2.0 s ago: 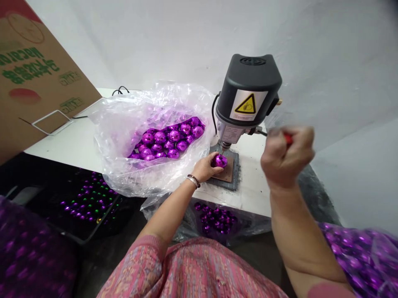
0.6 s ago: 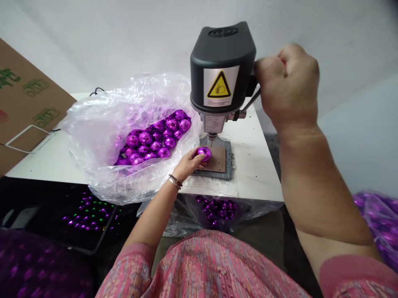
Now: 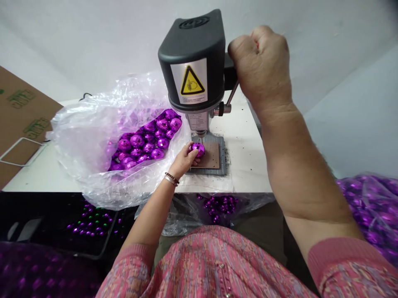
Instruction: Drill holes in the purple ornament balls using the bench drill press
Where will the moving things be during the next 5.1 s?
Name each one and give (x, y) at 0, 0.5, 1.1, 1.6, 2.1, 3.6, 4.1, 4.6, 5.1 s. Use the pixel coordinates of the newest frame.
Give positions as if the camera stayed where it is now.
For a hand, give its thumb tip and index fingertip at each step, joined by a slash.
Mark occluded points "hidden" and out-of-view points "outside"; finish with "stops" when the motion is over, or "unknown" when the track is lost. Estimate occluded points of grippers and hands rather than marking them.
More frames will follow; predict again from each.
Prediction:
drill press lever with red knob: (255, 50) (256, 49) (246, 131) (240, 143) (239, 145) (256, 52) (256, 47) (256, 48) (257, 76)
purple ornament ball: (157, 154) (157, 154) (157, 154) (157, 154) (157, 154) (192, 153) (199, 151) (203, 150) (204, 150)
left hand: (197, 150)/(195, 143) (207, 154)/(204, 143) (208, 154)/(205, 147) (207, 154)/(203, 144) (208, 154)/(205, 145) (195, 158)/(189, 148) (200, 157)/(197, 145) (203, 157)/(203, 143) (207, 158)/(205, 142)
right hand: (239, 36)/(251, 55) (239, 38)/(253, 55) (229, 124)/(235, 124) (228, 137)/(232, 136) (230, 136)/(232, 137) (239, 45)/(252, 61) (238, 39)/(252, 56) (237, 41)/(251, 56) (236, 66)/(251, 79)

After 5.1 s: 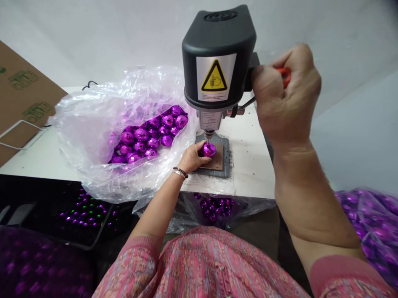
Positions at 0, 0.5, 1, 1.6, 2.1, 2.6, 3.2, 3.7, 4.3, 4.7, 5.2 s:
drill press lever with red knob: (282, 78) (257, 139) (252, 148) (283, 90) (285, 85) (288, 68) (283, 50) (285, 50) (258, 138) (253, 145) (254, 147)
purple ornament ball: (209, 150) (208, 151) (207, 152) (204, 154) (206, 217) hidden hidden hidden hidden hidden hidden
purple ornament ball: (167, 141) (167, 141) (167, 141) (167, 141) (166, 141) (181, 144) (201, 149) (208, 150) stops
left hand: (210, 159)/(210, 142) (210, 159)/(209, 144) (209, 159)/(209, 142) (208, 161)/(210, 144) (163, 143)/(165, 131) (178, 145)/(181, 136) (204, 153)/(200, 145) (210, 158)/(208, 142) stops
right hand: (260, 66)/(274, 81) (243, 132)/(246, 133) (242, 138)/(245, 140) (261, 83)/(264, 95) (263, 74)/(264, 87) (268, 60)/(274, 78) (265, 38)/(277, 59) (267, 38)/(280, 56) (245, 130)/(249, 131) (240, 139)/(243, 138) (244, 138)/(245, 141)

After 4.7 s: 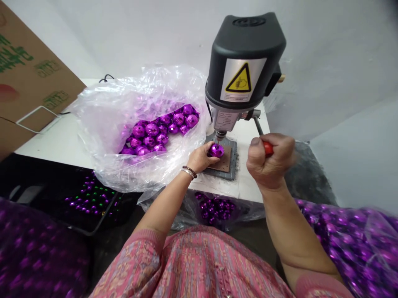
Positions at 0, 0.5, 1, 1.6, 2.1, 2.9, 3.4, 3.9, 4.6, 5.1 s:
drill press lever with red knob: (267, 148) (269, 149) (312, 89) (306, 95) (307, 88) (308, 55) (313, 57) (273, 143) (265, 151) (303, 100)
purple ornament ball: (216, 151) (217, 151) (219, 187) hidden hidden hidden hidden hidden hidden hidden
purple ornament ball: (162, 139) (162, 139) (162, 139) (173, 138) (197, 143) (215, 149) (219, 149) (218, 150) (217, 151) (215, 162)
left hand: (218, 159)/(216, 143) (218, 159)/(216, 143) (191, 152)/(199, 142) (176, 137)/(170, 132) (199, 146)/(198, 138) (215, 158)/(213, 143) (218, 159)/(216, 142) (219, 159)/(218, 144) (218, 159)/(219, 145) (209, 173)/(220, 156)
right hand: (254, 141)/(258, 140) (259, 140)/(259, 143) (287, 81)/(295, 101) (284, 83)/(284, 95) (284, 75)/(295, 90) (295, 38)/(305, 63) (293, 45)/(308, 65) (260, 134)/(263, 135) (253, 146)/(254, 146) (284, 86)/(286, 99)

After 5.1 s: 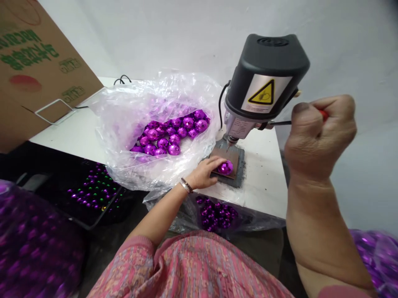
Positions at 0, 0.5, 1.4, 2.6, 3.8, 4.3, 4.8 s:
drill press lever with red knob: (322, 115) (322, 118) (329, 76) (308, 134) (307, 139) (322, 118) (319, 121)
purple ornament ball: (226, 167) (204, 221) hidden hidden hidden hidden hidden
purple ornament ball: (174, 150) (178, 150) (217, 153) (225, 156) (225, 157) (221, 197) hidden
left hand: (216, 177)/(228, 162) (179, 146)/(177, 148) (222, 155)/(215, 148) (227, 164)/(225, 149) (227, 165)/(226, 149) (178, 138)/(179, 131) (181, 148)/(177, 140)
right hand: (303, 100)/(303, 113) (300, 106)/(299, 116) (309, 61)/(314, 81) (291, 125)/(296, 132) (290, 128)/(291, 135) (299, 107)/(302, 118) (298, 110)/(301, 120)

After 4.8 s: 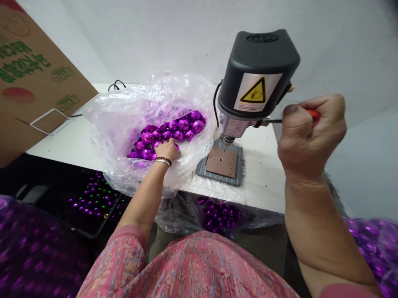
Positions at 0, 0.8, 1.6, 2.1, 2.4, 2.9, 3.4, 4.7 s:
drill press lever with red knob: (312, 117) hidden (319, 71) (296, 137) (283, 152) (277, 157) (296, 141) (320, 73)
purple ornament ball: (173, 147) (216, 153) (222, 155) (222, 156) (222, 156) (223, 157) (223, 157) hidden
purple ornament ball: hidden (179, 140) (179, 140) (179, 140) (179, 140) (179, 140) (179, 140) (209, 154)
left hand: (179, 150)/(174, 142) (219, 155)/(213, 149) (226, 163)/(221, 150) (226, 163)/(223, 152) (225, 162)/(223, 153) (225, 162)/(223, 154) (224, 164)/(223, 152) (210, 156)/(209, 147)

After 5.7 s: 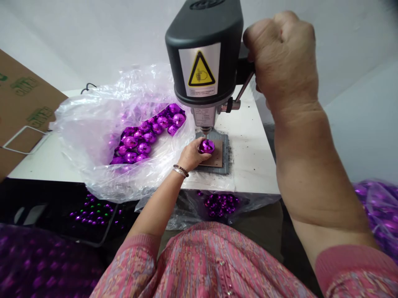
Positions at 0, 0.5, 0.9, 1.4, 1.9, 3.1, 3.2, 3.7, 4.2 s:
drill press lever with red knob: (277, 37) (258, 124) (250, 140) (249, 143) (278, 75) (280, 51) (278, 46) (276, 39) (274, 37)
purple ornament ball: hidden hidden hidden hidden hidden (173, 145) (178, 148) (196, 147) (205, 147)
left hand: (209, 155)/(207, 140) (210, 156)/(207, 141) (209, 156)/(206, 140) (210, 156)/(207, 140) (207, 161)/(208, 144) (166, 144)/(172, 135) (172, 149)/(177, 138) (200, 153)/(194, 143) (208, 154)/(204, 139)
right hand: (255, 24)/(264, 48) (240, 118)/(247, 121) (239, 133)/(240, 132) (238, 137)/(238, 136) (254, 76)/(260, 90) (257, 44)/(264, 66) (256, 37)/(261, 59) (255, 23)/(257, 50) (258, 22)/(254, 50)

